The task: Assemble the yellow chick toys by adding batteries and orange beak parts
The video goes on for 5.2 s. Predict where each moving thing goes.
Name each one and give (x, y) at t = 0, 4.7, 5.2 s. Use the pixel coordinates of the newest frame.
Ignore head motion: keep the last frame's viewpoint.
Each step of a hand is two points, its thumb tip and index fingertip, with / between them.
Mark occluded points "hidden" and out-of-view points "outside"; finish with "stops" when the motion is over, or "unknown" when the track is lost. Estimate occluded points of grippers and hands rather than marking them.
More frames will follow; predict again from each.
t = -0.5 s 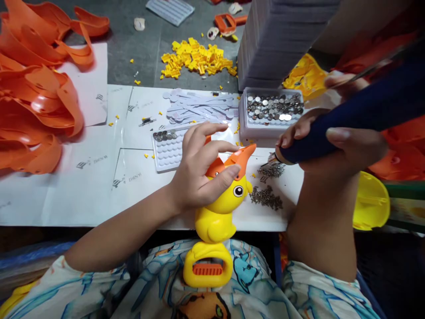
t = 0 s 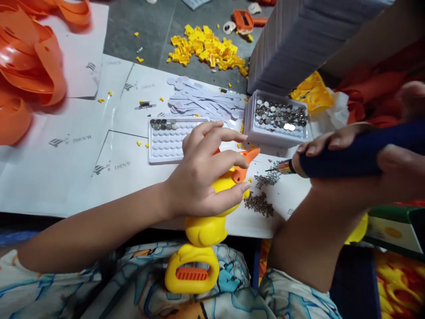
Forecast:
left hand: (243, 181)/(243, 175) (254, 198)/(245, 164) (255, 219)/(235, 162)

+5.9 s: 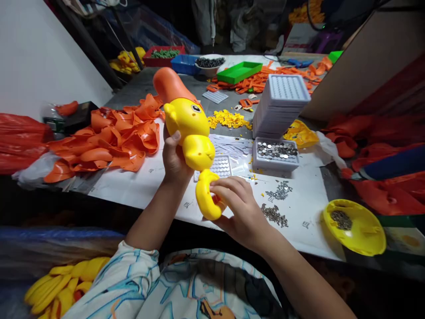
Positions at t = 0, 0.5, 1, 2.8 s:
yellow chick toy with orange beak: (197, 146) (187, 138) (190, 139) (224, 177)
thin white plastic strip: hidden hidden (236, 139) (260, 154)
left hand: (178, 129)/(179, 115) (179, 122)/(193, 126) (174, 121)/(195, 128) (223, 161)/(238, 164)
right hand: (205, 211)/(211, 189) (224, 159)/(223, 152) (232, 138)/(231, 141) (245, 160)/(253, 149)

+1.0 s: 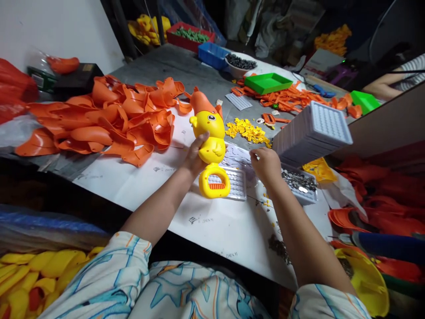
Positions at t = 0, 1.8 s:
yellow chick toy with orange beak: (212, 147) (248, 206)
thin white plastic strip: (256, 157) (291, 188)
left hand: (202, 123)/(220, 135) (256, 190)/(263, 192)
right hand: (253, 155)/(250, 157) (272, 189)/(284, 180)

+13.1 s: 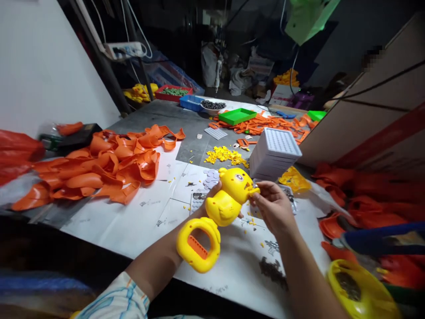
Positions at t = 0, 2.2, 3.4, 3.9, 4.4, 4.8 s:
yellow chick toy with ring handle: (222, 207) (191, 173) (179, 179) (196, 191) (224, 210) (228, 224)
orange upper beak piece: hidden hidden hidden (237, 158) (285, 193) (279, 206)
left hand: (226, 180)/(240, 192) (173, 159)/(181, 156) (157, 162)/(181, 152) (179, 162)/(207, 157) (227, 180)/(246, 187) (232, 190)/(250, 197)

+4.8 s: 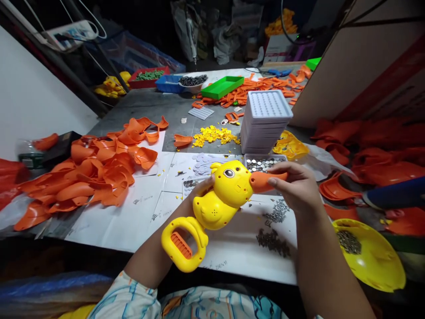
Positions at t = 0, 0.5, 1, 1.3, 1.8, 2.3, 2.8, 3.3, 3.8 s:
yellow chick toy with ring handle: (214, 209) (215, 215) (206, 213) (208, 214) (210, 215) (203, 207) (202, 212) (209, 215) (222, 219)
orange upper beak piece: (266, 182) (261, 174) (251, 164) (250, 161) (251, 160) (246, 157) (247, 157) (248, 157) (267, 177)
left hand: (213, 174)/(237, 177) (212, 176)/(246, 181) (206, 173)/(244, 193) (201, 171)/(239, 184) (198, 172)/(237, 186) (213, 169)/(243, 181) (211, 185)/(239, 182) (204, 172)/(238, 181) (219, 182)/(247, 188)
right hand: (264, 179)/(269, 173) (271, 173)/(271, 151) (254, 185)/(250, 168) (253, 174)/(254, 170) (297, 169)/(317, 178) (293, 170)/(316, 179) (292, 171)/(317, 181) (303, 169)/(326, 171) (359, 151)/(355, 142)

